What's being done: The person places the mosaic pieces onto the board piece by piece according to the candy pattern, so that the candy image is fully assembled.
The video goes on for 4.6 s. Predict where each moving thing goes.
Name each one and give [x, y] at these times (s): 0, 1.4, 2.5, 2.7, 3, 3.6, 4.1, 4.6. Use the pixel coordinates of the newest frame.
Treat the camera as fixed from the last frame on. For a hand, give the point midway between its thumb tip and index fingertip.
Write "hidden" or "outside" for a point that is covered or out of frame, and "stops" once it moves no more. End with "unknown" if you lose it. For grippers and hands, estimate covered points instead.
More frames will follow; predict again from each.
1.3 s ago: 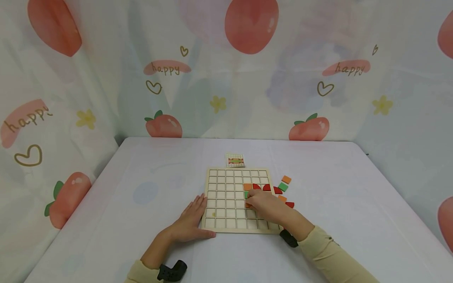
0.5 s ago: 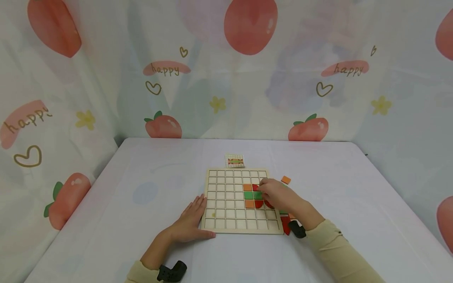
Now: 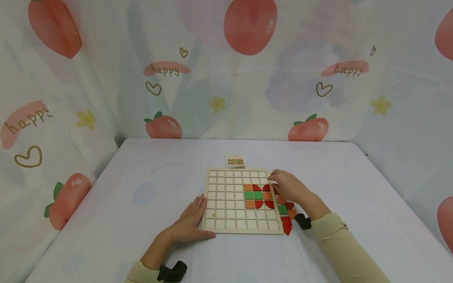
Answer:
orange square mosaic tile: hidden [284, 180] [262, 181] [259, 181] [253, 183] [243, 187] [239, 189] [238, 189]
right hand: [277, 184] [289, 182] [268, 183] [264, 184] [258, 186] [249, 189] [246, 191] [245, 192]

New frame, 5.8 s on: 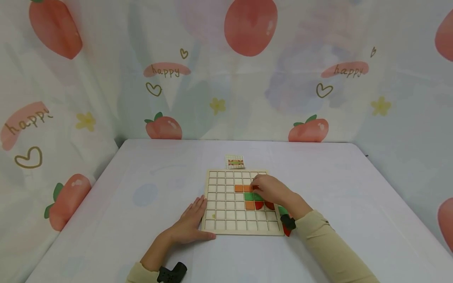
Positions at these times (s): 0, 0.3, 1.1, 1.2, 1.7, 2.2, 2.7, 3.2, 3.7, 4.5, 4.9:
green square mosaic tile: [283, 188] [283, 188] [283, 188] [283, 188] [284, 188] [284, 189] [279, 187] [265, 190] [254, 191] [243, 196] [241, 198]
right hand: [259, 191] [265, 190] [281, 185] [282, 185] [288, 189] [289, 191] [284, 188] [271, 191] [260, 192] [250, 197] [248, 200]

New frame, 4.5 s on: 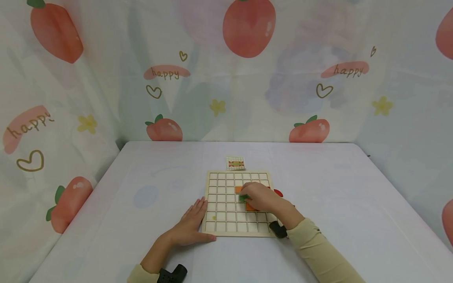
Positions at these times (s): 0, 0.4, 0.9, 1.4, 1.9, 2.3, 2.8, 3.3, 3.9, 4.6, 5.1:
right hand: [250, 199] [248, 201] [248, 202] [248, 203] [248, 202] [252, 200] [264, 201] [273, 201] [285, 205] stops

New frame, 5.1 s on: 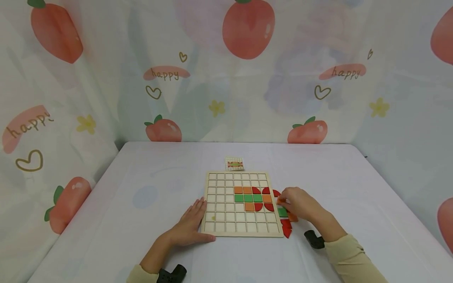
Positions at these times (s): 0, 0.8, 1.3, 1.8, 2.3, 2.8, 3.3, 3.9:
orange square mosaic tile: [280, 202] [264, 202] [254, 203] [247, 204] [242, 206] [240, 207] stops
right hand: [285, 205] [271, 205] [261, 206] [254, 207] [250, 209] [248, 210] stops

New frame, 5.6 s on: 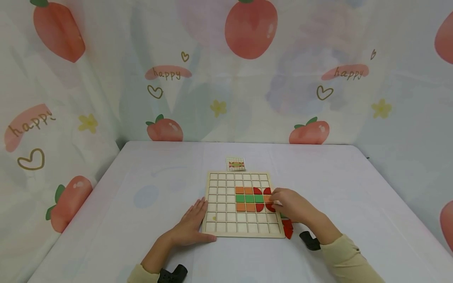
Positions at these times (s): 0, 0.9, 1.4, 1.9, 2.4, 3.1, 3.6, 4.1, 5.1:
green square mosaic tile: [284, 215] [283, 212] [284, 213] [286, 211] [277, 207] [268, 205] [261, 204] [255, 203] [244, 201]
right hand: [279, 206] [288, 215] [290, 217] [292, 214] [283, 210] [274, 208] [267, 206] [262, 206] [250, 205]

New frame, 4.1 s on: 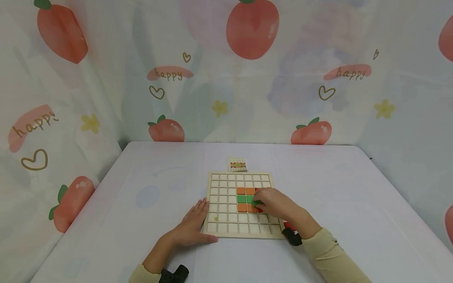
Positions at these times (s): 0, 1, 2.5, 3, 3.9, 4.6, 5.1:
green square mosaic tile: [256, 204] [245, 202] [232, 199] stops
right hand: [263, 206] [251, 205] [241, 202] [239, 203] [239, 202] [252, 200] [265, 195]

